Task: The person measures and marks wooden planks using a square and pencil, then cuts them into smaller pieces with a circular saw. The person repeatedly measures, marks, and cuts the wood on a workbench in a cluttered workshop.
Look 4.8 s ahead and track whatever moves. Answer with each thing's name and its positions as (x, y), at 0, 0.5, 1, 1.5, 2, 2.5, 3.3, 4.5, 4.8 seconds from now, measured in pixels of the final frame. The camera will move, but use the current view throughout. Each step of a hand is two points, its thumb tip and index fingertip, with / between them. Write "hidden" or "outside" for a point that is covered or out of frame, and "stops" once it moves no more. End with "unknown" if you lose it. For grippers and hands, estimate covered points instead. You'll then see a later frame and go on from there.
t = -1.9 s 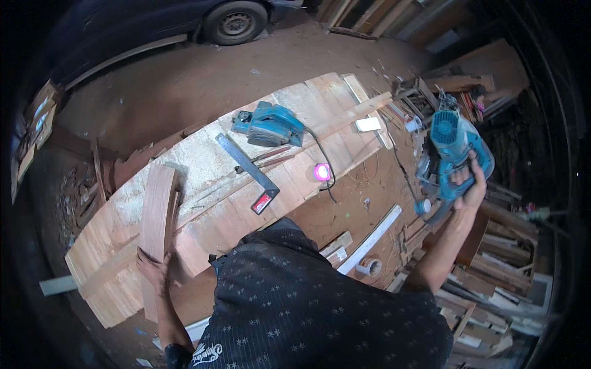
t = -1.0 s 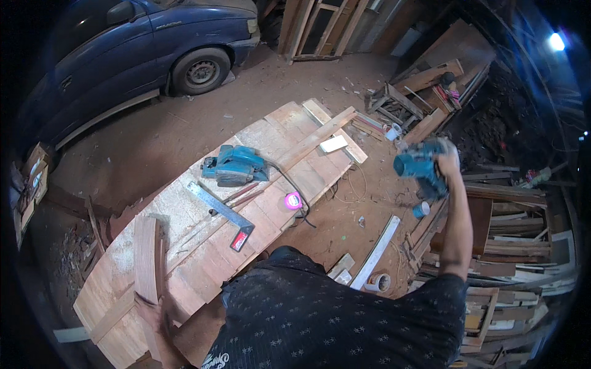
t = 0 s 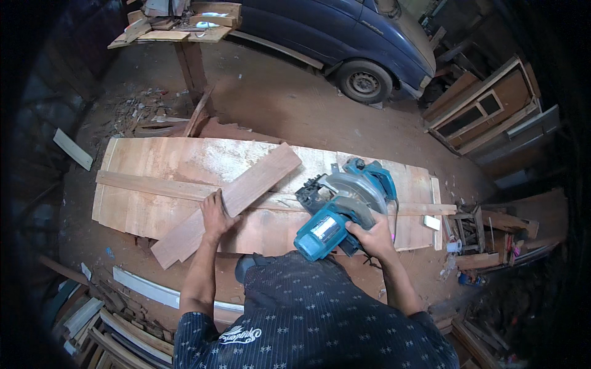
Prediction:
teal circular saw: (340, 210) (386, 237) (413, 279) (426, 272) (422, 234) (365, 183) (343, 196) stops
wide reddish wooden plank: (242, 194) (244, 187) (244, 187) (244, 187) (244, 187) (238, 194) (227, 360) stops
metal try square with red label: (345, 203) (345, 203) (346, 210) (375, 215) (376, 210) stops
teal electric planer: (377, 178) (377, 178) (375, 182) (397, 184) stops
left hand: (238, 217)/(218, 189) (275, 201)/(266, 179) (355, 173)/(335, 175) (383, 178)/(363, 179) (312, 190)/(309, 186) (217, 229)/(188, 207) (230, 251)/(215, 243) outside outside
right hand: (348, 225)/(350, 212) (387, 252)/(391, 242) (408, 296)/(410, 292) (417, 287)/(419, 282) (420, 248)/(415, 237) (345, 208)/(344, 202) (251, 246)/(245, 234) outside outside

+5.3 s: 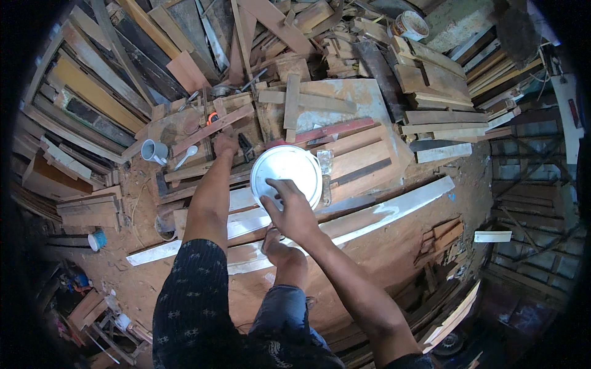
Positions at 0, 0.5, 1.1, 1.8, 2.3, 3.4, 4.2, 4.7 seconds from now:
cross-shaped wooden saw guide: (218, 125) (304, 252) outside outside outside outside stops
left hand: (230, 133)/(217, 138) (226, 140)/(224, 132) (393, 362)/(404, 352) (391, 360)/(405, 360) outside stops
right hand: (259, 203)/(263, 185) (357, 312)/(364, 299) outside outside outside outside outside outside

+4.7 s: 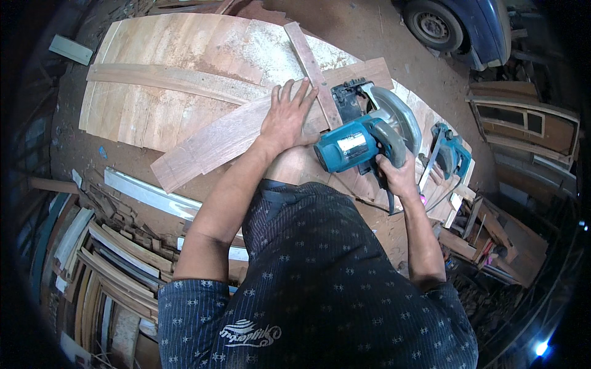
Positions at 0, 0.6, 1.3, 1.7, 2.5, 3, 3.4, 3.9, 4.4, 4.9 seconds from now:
teal circular saw: (368, 131) (368, 130) (368, 129) (369, 124) (368, 116) (369, 107) (365, 98) (361, 89) (377, 81) (388, 85)
cross-shaped wooden saw guide: (319, 88) (319, 88) (320, 88) (317, 85) (318, 83) (315, 84) (317, 82) (315, 78) (313, 79) (325, 100)
left hand: (313, 137)/(315, 88) (313, 137)/(315, 88) (314, 134)/(316, 88) (315, 134)/(315, 88) (312, 136)/(314, 90) (312, 137)/(313, 91) (317, 136)/(314, 91) (317, 136)/(314, 92) (313, 137)/(314, 98) (315, 139)/(317, 103)
right hand: (378, 159)/(379, 145) (377, 158)/(378, 144) (376, 154)/(377, 144) (374, 150)/(375, 135) (372, 143)/(374, 133) (369, 135)/(369, 116) (367, 128)/(365, 111) (365, 117)/(365, 108) (356, 109)/(358, 96) (346, 93)/(346, 83)

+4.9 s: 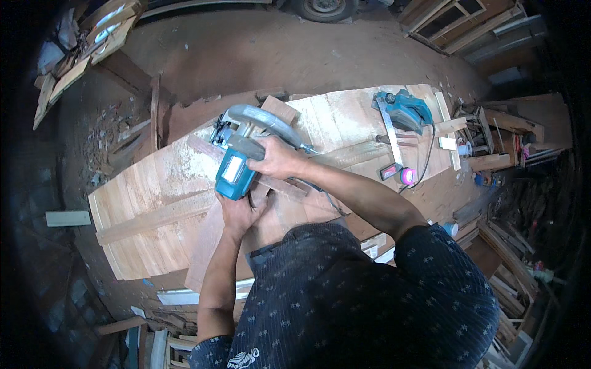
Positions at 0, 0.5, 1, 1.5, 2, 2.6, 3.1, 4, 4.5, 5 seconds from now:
teal circular saw: (254, 148) (283, 159) (377, 129) (361, 138) stops
wide reddish wooden plank: (226, 208) (223, 209) (187, 259) (187, 259) (187, 259) (187, 259) (213, 229) (156, 200) (232, 201) (231, 197)
cross-shaped wooden saw guide: (249, 171) (234, 174) (222, 216) (222, 216) (222, 216) (222, 216) (210, 201) (293, 143) (290, 144) (274, 172)
square wooden offcut block: (280, 111) (280, 111) (280, 111) (280, 111) (269, 122) (181, 187) (175, 218) stops
left hand: (267, 201)/(249, 175) (259, 209)/(232, 181) outside (160, 234)/(172, 250) outside outside (236, 249)/(218, 237) (149, 192)/(135, 195) (214, 219)/(224, 216) (242, 210)/(219, 184)
right hand: (248, 164)/(248, 152) (291, 170)/(286, 147) (359, 146)/(358, 145) (345, 161)/(346, 157) (276, 140)/(285, 107) (201, 207)/(192, 169) (239, 216)/(239, 190) (307, 176)/(318, 154) (309, 177)/(319, 156) (299, 197)/(305, 178)

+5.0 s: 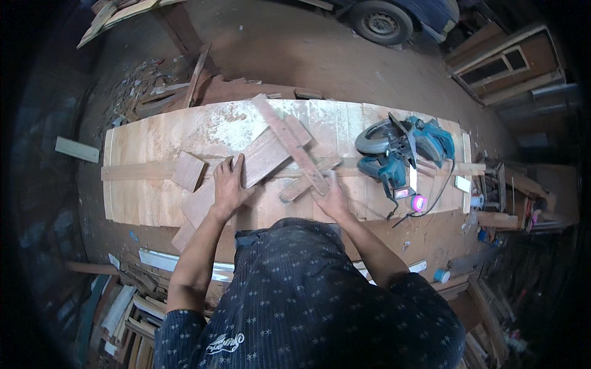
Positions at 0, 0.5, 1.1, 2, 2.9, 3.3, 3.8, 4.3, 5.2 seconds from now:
teal circular saw: (386, 152) (386, 152) (398, 142) (336, 158) (328, 154) (329, 153) (326, 151) (327, 151) (320, 139)
cross-shaped wooden saw guide: (298, 155) (277, 154) (273, 150) (270, 137) (266, 139) (263, 132) (263, 132) (277, 127) (285, 116)
left hand: (255, 187)/(240, 155) (279, 189)/(262, 151) (281, 184)/(266, 146) (287, 175)/(276, 136) (289, 177)/(274, 134) (289, 177)/(274, 136) (288, 178)/(273, 137) (286, 177)/(273, 137) (287, 181)/(272, 142)
right hand: (312, 191)/(323, 174) (336, 177)/(341, 167) (382, 158)/(389, 144) (347, 178)/(345, 163) (342, 175)/(342, 165) (343, 178)/(339, 163) (340, 175)/(337, 160) (331, 173)/(331, 157) (319, 166)/(320, 150)

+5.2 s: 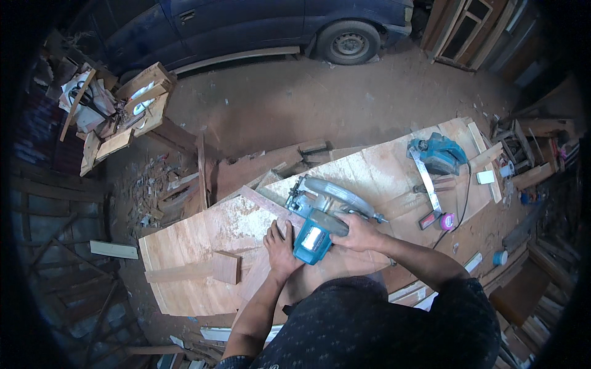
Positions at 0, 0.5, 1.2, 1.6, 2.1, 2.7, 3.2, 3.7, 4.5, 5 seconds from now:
teal circular saw: (325, 214) (319, 208) (324, 205) (319, 205) (318, 209) (408, 168) (396, 185) stops
wide reddish wooden plank: (268, 258) (269, 259) (284, 265) (282, 266) (287, 261) (287, 259) (282, 257) (281, 259) (271, 269) (283, 293)
cross-shaped wooden saw guide: (282, 213) (280, 211) (283, 211) (278, 209) (315, 230) (298, 245) (293, 245) (294, 245) (353, 216) (354, 238)
thin wooden offcut: hidden hidden hidden hidden hidden (317, 179) (317, 179) (294, 172) hidden hidden
left hand: (312, 252)/(287, 222) (314, 253)/(288, 223) (314, 254)/(290, 227) (313, 256)/(294, 229) (315, 257)/(296, 228) (308, 268)/(282, 240) (308, 271)/(282, 244) (308, 268)/(281, 242) (276, 311)/(244, 280) (283, 328)/(257, 289)
right hand: (332, 239)/(330, 221) (321, 232)/(319, 216) (310, 229)/(312, 216) (302, 224)/(303, 211) (299, 222)/(300, 209) (384, 195)/(384, 191) (343, 214)/(344, 209) (300, 185)/(304, 179) (361, 247)/(371, 233) (286, 286)/(272, 258)

